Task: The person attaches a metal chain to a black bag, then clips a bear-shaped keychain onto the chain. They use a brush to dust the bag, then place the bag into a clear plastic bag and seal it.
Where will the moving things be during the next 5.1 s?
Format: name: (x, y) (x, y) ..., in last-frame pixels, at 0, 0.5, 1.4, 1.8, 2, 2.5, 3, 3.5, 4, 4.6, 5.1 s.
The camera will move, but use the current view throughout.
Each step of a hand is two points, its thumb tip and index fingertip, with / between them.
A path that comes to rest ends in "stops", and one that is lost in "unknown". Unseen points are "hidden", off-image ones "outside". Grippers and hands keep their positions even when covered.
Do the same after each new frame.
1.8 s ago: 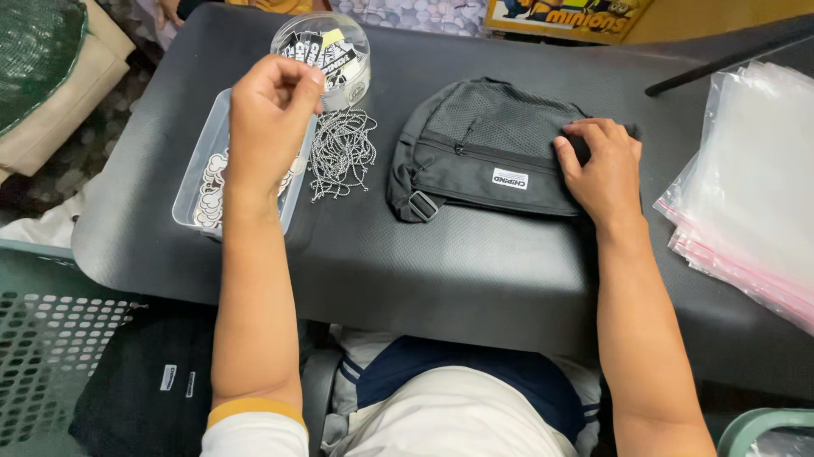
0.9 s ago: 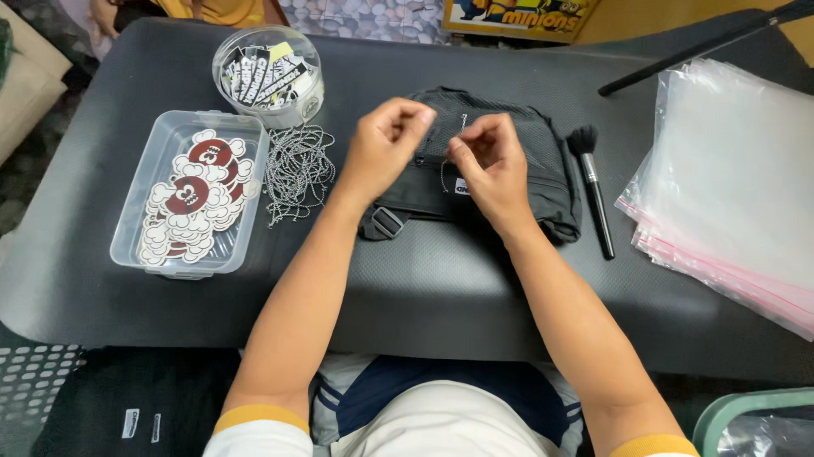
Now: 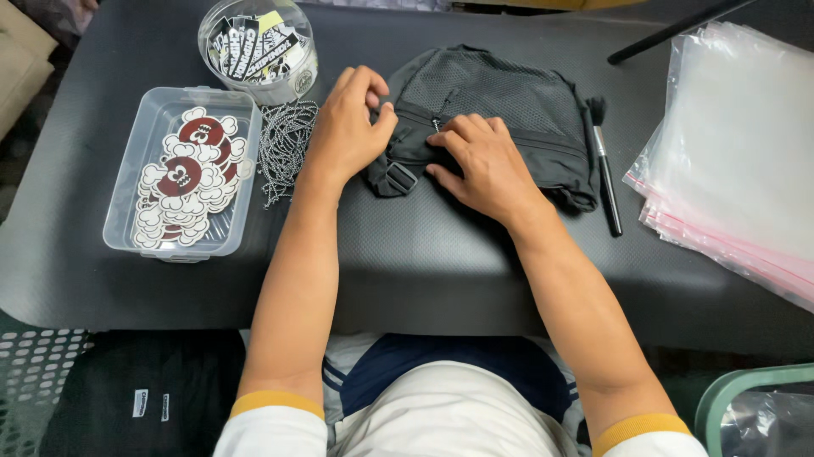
short metal ball chain: (436, 126) (435, 123) (443, 106) (433, 107) (429, 113) (417, 131) (411, 136) (408, 140) stops
left hand: (386, 107)/(382, 100) (407, 144)/(400, 143) (416, 142)/(410, 136) (404, 130)/(404, 128) (399, 129)/(404, 124) (396, 129)/(401, 124) (396, 129)/(402, 126) stops
right hand: (430, 170)/(433, 141) (427, 174)/(432, 145) (433, 120)/(432, 119) (425, 130)/(422, 117) (433, 127)/(433, 94) (427, 134)/(431, 127) (423, 139)/(425, 136) (416, 144)/(416, 141) (412, 144)/(412, 139) (406, 150)/(410, 148) (408, 149)/(411, 146)

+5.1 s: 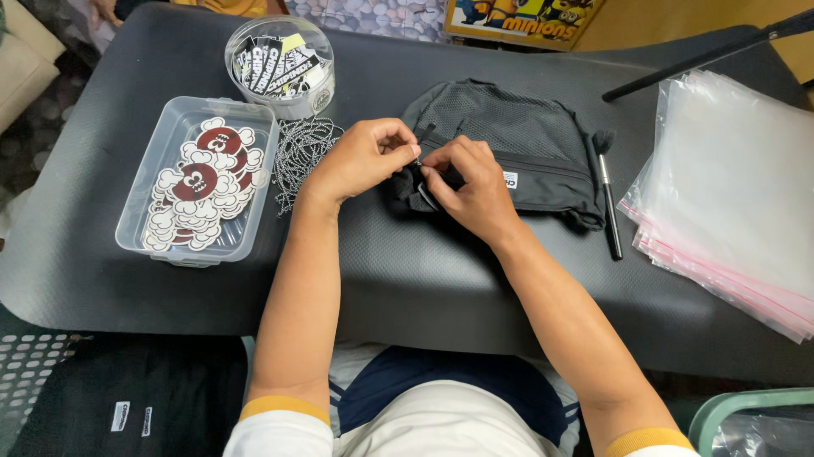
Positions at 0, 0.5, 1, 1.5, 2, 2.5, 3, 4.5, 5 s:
short metal ball chain: (420, 163) (419, 164) (418, 166) (419, 166) (417, 166) (418, 166) (419, 167) (458, 151) (442, 147)
right hand: (423, 168)/(426, 165) (419, 169)/(426, 169) (417, 172)/(426, 172) (418, 171)/(423, 169) (420, 169)/(424, 168) (418, 170)/(424, 169) (417, 174)/(425, 171) (483, 145)/(487, 133) (443, 155)/(450, 151)

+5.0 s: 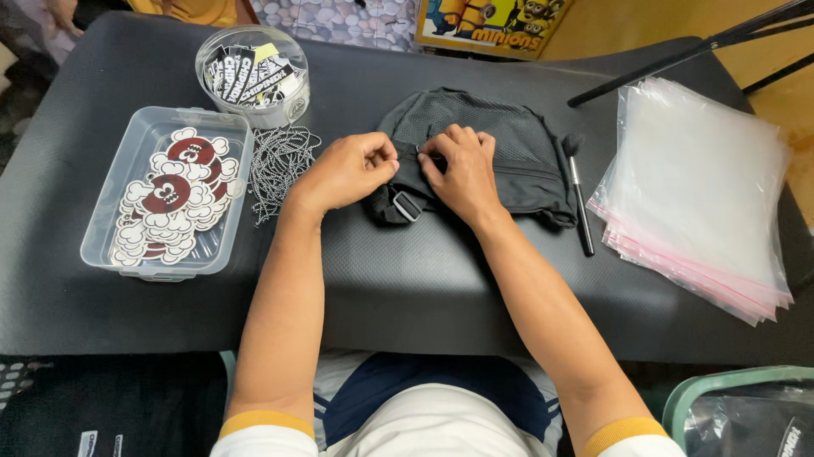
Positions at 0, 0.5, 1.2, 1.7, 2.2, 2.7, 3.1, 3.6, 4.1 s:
short metal ball chain: (418, 151) (419, 146) (401, 159) (402, 158) (393, 163) (396, 162) (393, 160) (400, 154) (399, 157)
left hand: (394, 168)/(392, 168) (384, 158)/(393, 158) (382, 152)/(387, 151) (382, 151)/(390, 150) (388, 157)/(395, 156) (394, 157)/(388, 162) (390, 154)/(387, 157) stops
right hand: (420, 159)/(426, 155) (430, 154)/(429, 147) (409, 164)/(410, 156) (406, 160)/(405, 154) (385, 169)/(397, 163) (390, 167)/(400, 164) (390, 167)/(395, 157) (410, 160)/(409, 150) (406, 164)/(406, 160)

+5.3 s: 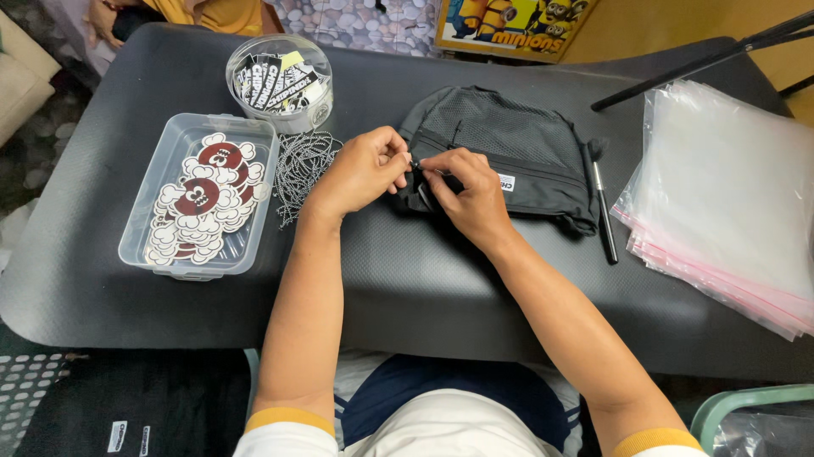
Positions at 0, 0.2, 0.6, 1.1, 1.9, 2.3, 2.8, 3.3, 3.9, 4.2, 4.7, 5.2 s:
left hand: (408, 160)/(409, 163) (408, 159)/(409, 163) (408, 160)/(409, 165) (410, 161)/(409, 164) (409, 164)/(410, 167) (410, 164)/(410, 167) (411, 167)/(412, 170) (410, 170)/(409, 170) (410, 173)/(407, 173) (411, 172)/(409, 173) (412, 179)/(407, 179) (408, 170)/(408, 169)

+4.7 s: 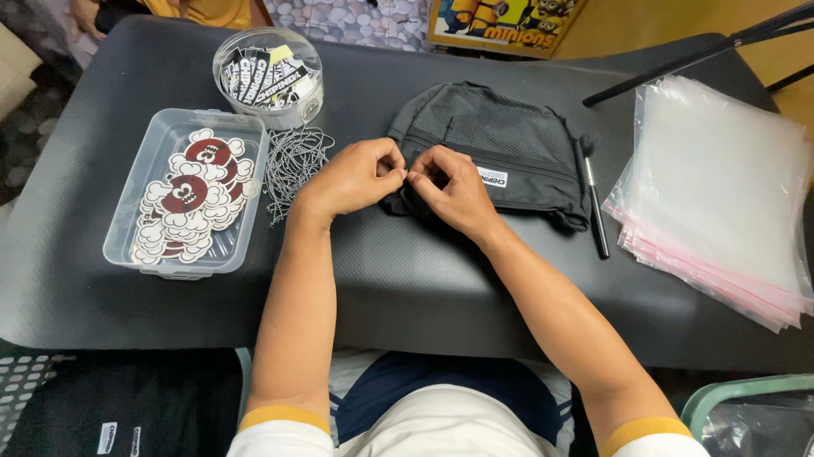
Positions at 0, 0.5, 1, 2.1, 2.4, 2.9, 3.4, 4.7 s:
short metal ball chain: (406, 175) (411, 172) (409, 175) (423, 166) (427, 166) (417, 180) (408, 185) (410, 188)
maroon and white bear-shaped keychain tag: (184, 194) (184, 194) (184, 194) (184, 194) (184, 194) (184, 194) (184, 194) (209, 140)
left hand: (404, 176)/(399, 175) (399, 167)/(400, 165) (402, 174)/(399, 175) (414, 158)/(414, 156) (418, 160)/(418, 157) (415, 160)/(409, 159) (394, 141)/(395, 132) (182, 117)/(171, 113)
right hand: (410, 177)/(415, 176) (415, 173)/(417, 174) (414, 178)/(415, 174) (440, 165)/(435, 154) (441, 165)/(442, 153) (433, 179)/(433, 165) (436, 179)/(432, 172) (462, 146)/(457, 138)

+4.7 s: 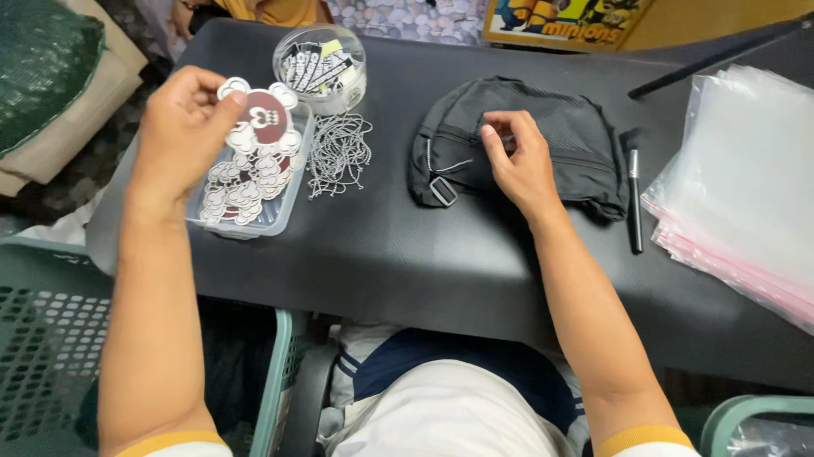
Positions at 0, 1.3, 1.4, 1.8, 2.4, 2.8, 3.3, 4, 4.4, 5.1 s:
short metal ball chain: (436, 170) (444, 153) (435, 164) stops
maroon and white bear-shaped keychain tag: (261, 117) (479, 119) (475, 123) (472, 126) (468, 126) (468, 127) (464, 125) (464, 123) (462, 129) (462, 130)
left hand: (241, 98)/(233, 94) (447, 155)/(452, 145) (448, 152)/(453, 143) (450, 149)/(449, 141) (453, 151)/(452, 143) (452, 149)/(452, 143) (449, 138)/(448, 147) (452, 141)/(448, 150) (454, 143)/(447, 153) (449, 147)/(449, 156)
right hand: (487, 131)/(484, 123) (501, 132)/(497, 122) (498, 136)/(494, 126) (492, 137)/(491, 128) (488, 139)/(488, 129) (488, 140)/(487, 131) (483, 137)/(492, 122) (450, 150)/(453, 144) (450, 150)/(454, 147) (454, 153)/(461, 151)

